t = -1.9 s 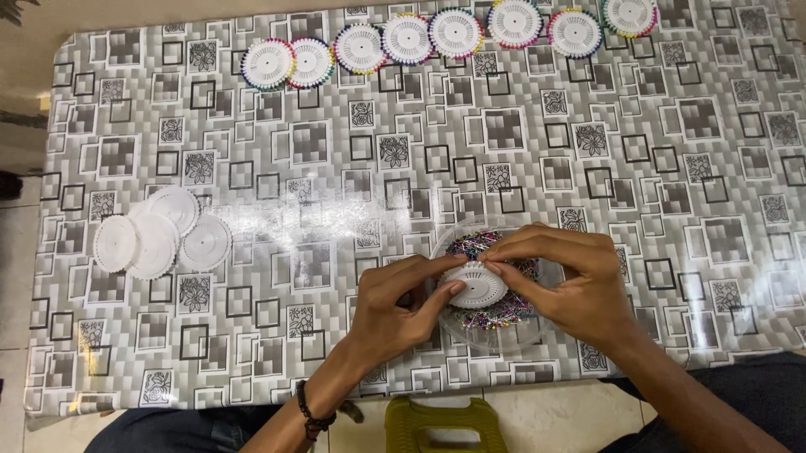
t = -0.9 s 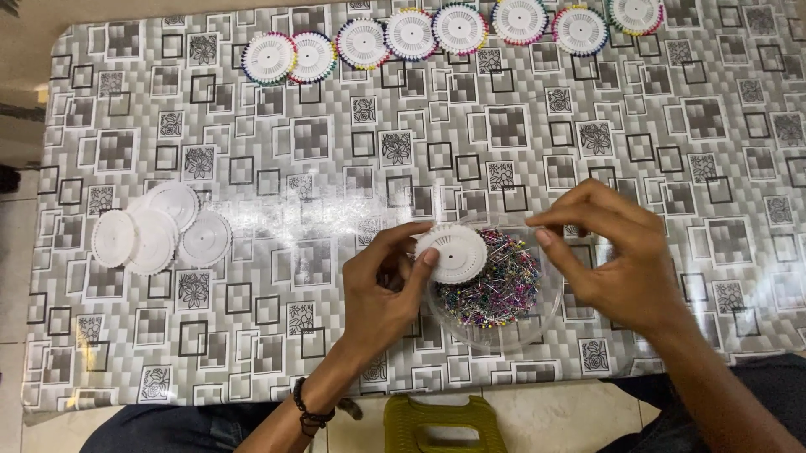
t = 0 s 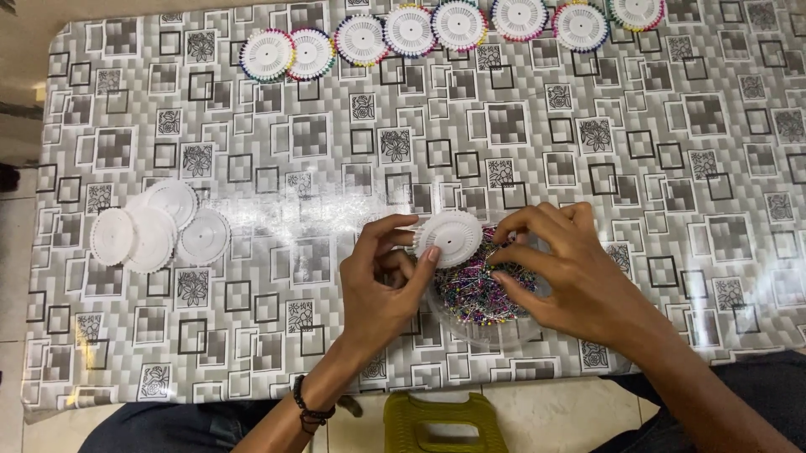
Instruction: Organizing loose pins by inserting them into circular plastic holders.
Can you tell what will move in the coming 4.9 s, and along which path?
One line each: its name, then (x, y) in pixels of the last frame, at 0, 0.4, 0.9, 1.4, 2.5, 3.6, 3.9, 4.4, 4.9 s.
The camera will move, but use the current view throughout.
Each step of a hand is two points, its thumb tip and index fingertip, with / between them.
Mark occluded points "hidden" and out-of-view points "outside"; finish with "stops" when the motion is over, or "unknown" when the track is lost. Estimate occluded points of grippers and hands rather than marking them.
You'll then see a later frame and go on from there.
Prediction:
white circular pin holder: (448, 239) (436, 231) (440, 232) (442, 233) (481, 278) (469, 277) (465, 277) (463, 270) (444, 240)
pink-headed pin: hidden hidden hidden hidden (500, 248) (480, 255) (469, 251) (464, 249) hidden
left hand: (434, 252)/(413, 219) (421, 247)/(399, 215) (425, 248)/(405, 216) (428, 248)/(408, 216) (466, 283)/(463, 238) (462, 274)/(468, 249) (458, 273)/(460, 251) (450, 266)/(451, 246) (421, 247)/(414, 243)
right hand: (496, 286)/(490, 262) (511, 269)/(499, 250) (494, 281)/(481, 263) (496, 297)/(468, 275) (518, 249)/(516, 244) (487, 264)/(484, 250) (478, 273)/(478, 254) (476, 280)/(474, 247) (504, 299)/(493, 274)

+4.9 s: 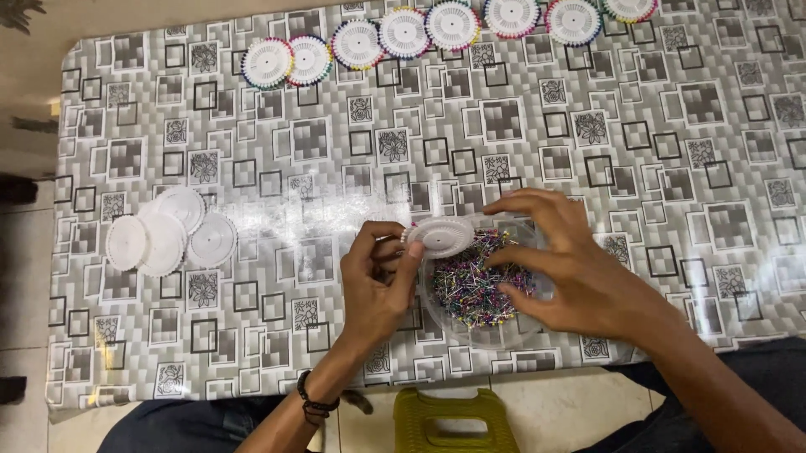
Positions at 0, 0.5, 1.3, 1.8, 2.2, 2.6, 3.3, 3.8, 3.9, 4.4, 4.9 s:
white circular pin holder: (441, 238) (443, 239) (472, 273) (473, 273) (472, 272) (472, 271) (468, 270) (461, 264) stops
pink-headed pin: hidden hidden (484, 236) (479, 244) (478, 244) (476, 245) (473, 245) (466, 240) stops
left hand: (418, 245)/(412, 241) (425, 245)/(417, 237) (459, 274)/(468, 254) (459, 276)/(466, 254) (457, 275)/(466, 255) (455, 273)/(465, 254) (454, 272)/(465, 250) (445, 263)/(453, 243) (445, 263)/(453, 243) (445, 260)/(452, 241) (444, 257)/(453, 237)
right hand: (502, 294)/(490, 270) (490, 293)/(479, 282) (498, 239)/(501, 226) (493, 246)/(492, 238) (492, 243)/(490, 237) (490, 246)/(488, 237) (485, 253)/(479, 242) (479, 261)/(468, 234) (479, 261)/(466, 232) (482, 262)/(465, 232) (486, 249)/(468, 242)

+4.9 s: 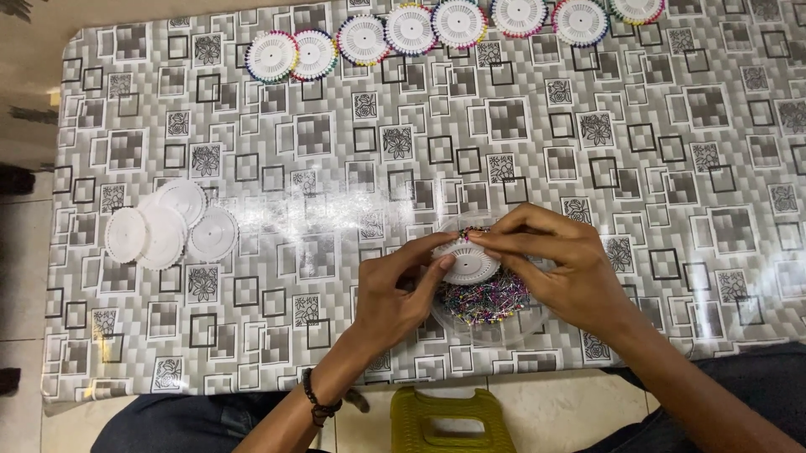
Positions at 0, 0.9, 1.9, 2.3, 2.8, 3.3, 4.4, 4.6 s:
white circular pin holder: (466, 262) (444, 245) (445, 247) (444, 247) (445, 247) (445, 247) (471, 271) (470, 274)
pink-headed pin: (467, 238) (436, 219) (444, 223) (442, 221) (444, 221) (446, 221) hidden hidden
left hand: (448, 256)/(457, 236) (420, 249)/(409, 214) (433, 251)/(424, 220) (431, 248)/(422, 218) (433, 250)/(425, 219) (434, 251)/(427, 220) (462, 272)/(463, 247) (460, 272)/(464, 247)
right hand: (490, 249)/(472, 241) (517, 268)/(503, 237) (496, 306)/(498, 294) (507, 272)/(503, 251) (498, 303)/(498, 277) (495, 293)/(496, 281) (498, 255)/(494, 239) (499, 251)/(495, 231)

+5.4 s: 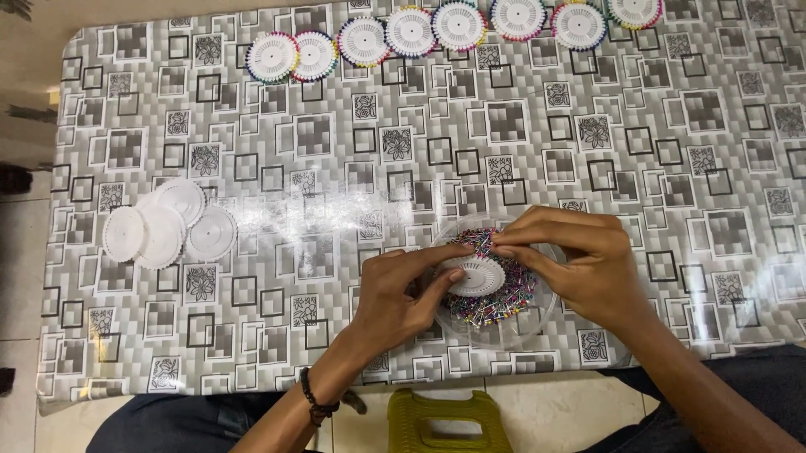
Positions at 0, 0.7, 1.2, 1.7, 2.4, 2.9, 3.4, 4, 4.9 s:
pink-headed pin: (492, 244) (483, 246) (480, 251) (478, 252) (484, 251) (479, 250) (502, 234) (488, 244) (477, 248)
left hand: (463, 275)/(468, 250) (456, 269)/(466, 246) (456, 268)/(467, 246) (458, 269)/(471, 248) (458, 267)/(464, 247) stops
right hand: (500, 260)/(496, 241) (494, 252)/(487, 245) (496, 257)/(484, 251) (490, 263)/(475, 256) (505, 259)/(494, 259) (498, 260)/(482, 258) (510, 246)/(509, 236) (500, 250)/(496, 240) (493, 253)/(487, 245)

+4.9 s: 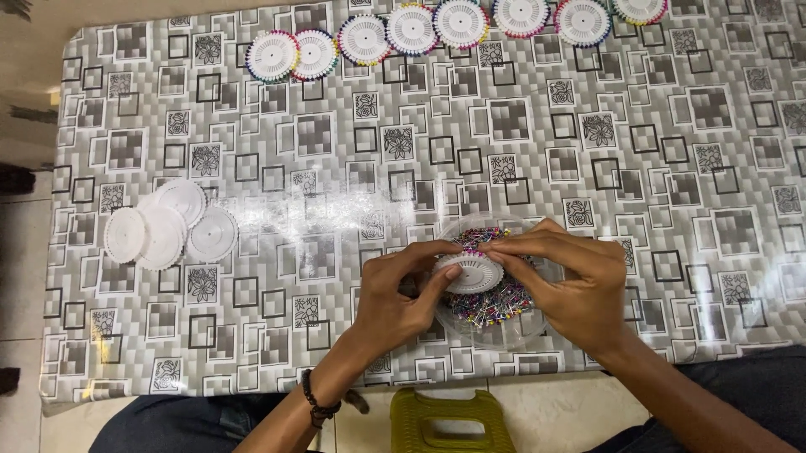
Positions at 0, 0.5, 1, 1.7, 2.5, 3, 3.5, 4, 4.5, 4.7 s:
white circular pin holder: (470, 273) (469, 272) (468, 272) (467, 267) (447, 251) (457, 258) (453, 250) (456, 247) (478, 272) (475, 273)
pink-headed pin: (481, 249) (483, 250) (478, 248) (476, 245) (447, 225) (459, 233) (453, 225) (452, 221) hidden hidden
pink-headed pin: hidden hidden hidden hidden hidden hidden hidden hidden (515, 244) (499, 243)
left hand: (455, 267)/(463, 251) (455, 264)/(463, 248) (458, 266)/(465, 250) (456, 262)/(467, 246) (432, 253)/(428, 225) (443, 257)/(444, 231) (439, 249)/(425, 208) (440, 248)/(428, 210) (465, 274)/(469, 242) (466, 274)/(470, 247)
right hand: (497, 254)/(491, 246) (498, 259)/(488, 254) (496, 258)/(487, 255) (494, 268)/(484, 247) (520, 292)/(509, 272) (521, 313)/(530, 293) (510, 326)/(510, 313) (516, 321)/(545, 325) (522, 249)/(518, 240) (515, 241)/(514, 234)

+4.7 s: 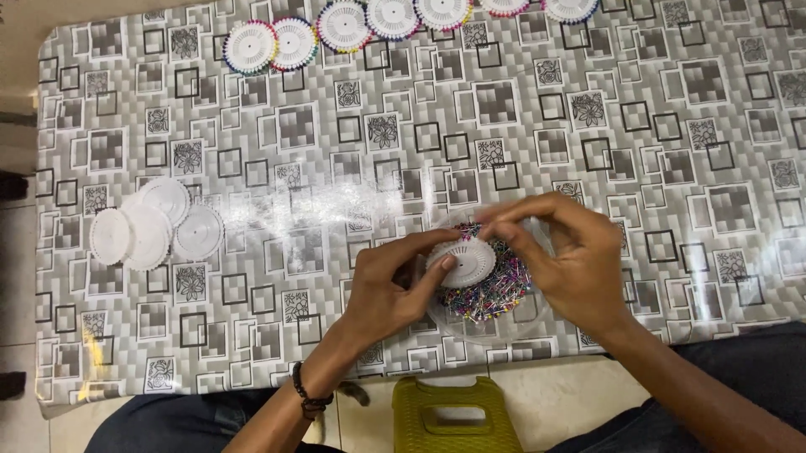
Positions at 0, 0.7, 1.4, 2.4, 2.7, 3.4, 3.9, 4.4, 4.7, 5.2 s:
pink-headed pin: (482, 232) (485, 230) (481, 233) (461, 234) (464, 233) (460, 232) (455, 233) hidden hidden hidden
left hand: (452, 265)/(456, 236) (455, 269)/(459, 243) (454, 266)/(458, 243) (440, 252)/(447, 232) (438, 251)/(444, 231) (443, 252)/(448, 230) (445, 255)/(454, 234) (442, 251)/(451, 229) (438, 253)/(433, 227) (441, 256)/(438, 228)
right hand: (498, 229)/(498, 222) (489, 232)/(489, 220) (487, 235)/(486, 223) (478, 251)/(467, 236) (476, 252)/(466, 228) (471, 247)/(463, 236) (470, 247)/(457, 237) (490, 241)/(478, 222) (545, 267)/(531, 250) (507, 266)/(501, 236)

